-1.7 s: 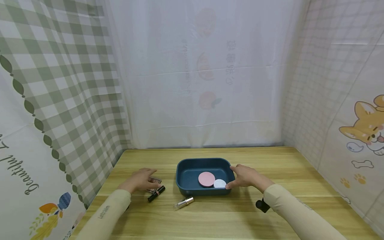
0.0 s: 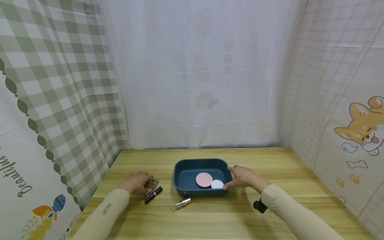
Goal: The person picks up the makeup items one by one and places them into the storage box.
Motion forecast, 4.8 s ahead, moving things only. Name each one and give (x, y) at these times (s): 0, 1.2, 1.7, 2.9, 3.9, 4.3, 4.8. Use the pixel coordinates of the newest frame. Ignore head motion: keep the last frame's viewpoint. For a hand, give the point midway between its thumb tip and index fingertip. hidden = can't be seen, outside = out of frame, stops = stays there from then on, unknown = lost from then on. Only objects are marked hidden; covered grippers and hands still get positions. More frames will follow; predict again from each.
square eyeshadow palette: (150, 185) (149, 185) (149, 185) (151, 182) (159, 170) (162, 167) (169, 164)
left hand: (153, 189) (151, 187) (151, 188) (152, 183) (162, 171) (165, 168) (172, 166)

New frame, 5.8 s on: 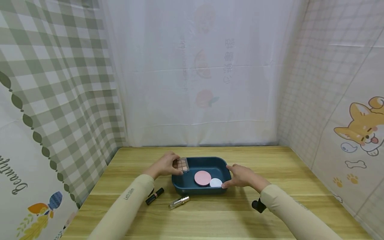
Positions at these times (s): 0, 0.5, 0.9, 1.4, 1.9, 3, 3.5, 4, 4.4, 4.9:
square eyeshadow palette: (182, 165) (185, 169) (185, 172) (186, 176) (186, 178) stops
left hand: (185, 168) (188, 171) (188, 174) (190, 178) (190, 181) (193, 174) (184, 166) (171, 165) (164, 169) (158, 177)

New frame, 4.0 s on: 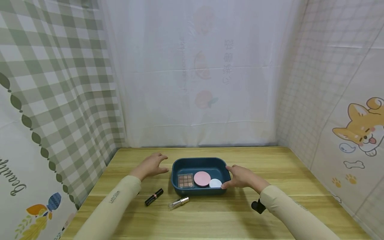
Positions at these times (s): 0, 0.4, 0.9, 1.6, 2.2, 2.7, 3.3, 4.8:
black lipstick tube: (154, 197) (154, 197) (154, 197) (154, 197) (154, 196) (154, 195) (154, 187) (169, 165)
left hand: (171, 165) (164, 170) (157, 177) (157, 194) (155, 198) (154, 199) (154, 190) (170, 169)

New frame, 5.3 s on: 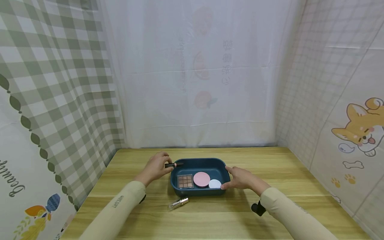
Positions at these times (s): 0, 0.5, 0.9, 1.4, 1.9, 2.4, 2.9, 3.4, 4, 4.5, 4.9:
black lipstick tube: (174, 165) (178, 166) (180, 168) (183, 169) (184, 170) (184, 170) (184, 172) (188, 172) stops
left hand: (176, 169) (180, 170) (182, 171) (185, 172) (186, 171) (186, 172) (185, 174) (185, 171) (183, 166) (181, 164) (180, 165)

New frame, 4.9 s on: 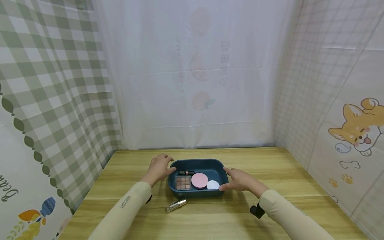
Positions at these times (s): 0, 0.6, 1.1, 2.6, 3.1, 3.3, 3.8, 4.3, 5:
left hand: (178, 166) (175, 170) (171, 173) (169, 195) (172, 203) (174, 205) (177, 211) (176, 210) (176, 202)

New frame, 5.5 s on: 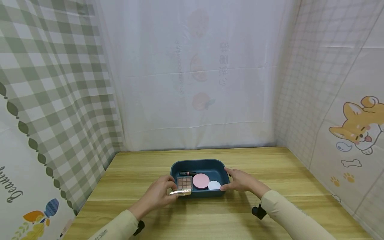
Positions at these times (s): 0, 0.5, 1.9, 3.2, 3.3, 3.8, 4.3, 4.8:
silver lipstick with clear cap: (181, 193) (183, 186) (192, 174) (198, 170) (199, 170) (201, 170) (202, 171) (204, 172)
left hand: (180, 195) (183, 189) (193, 178) (199, 174) (199, 173) (202, 172) (203, 173) (205, 174)

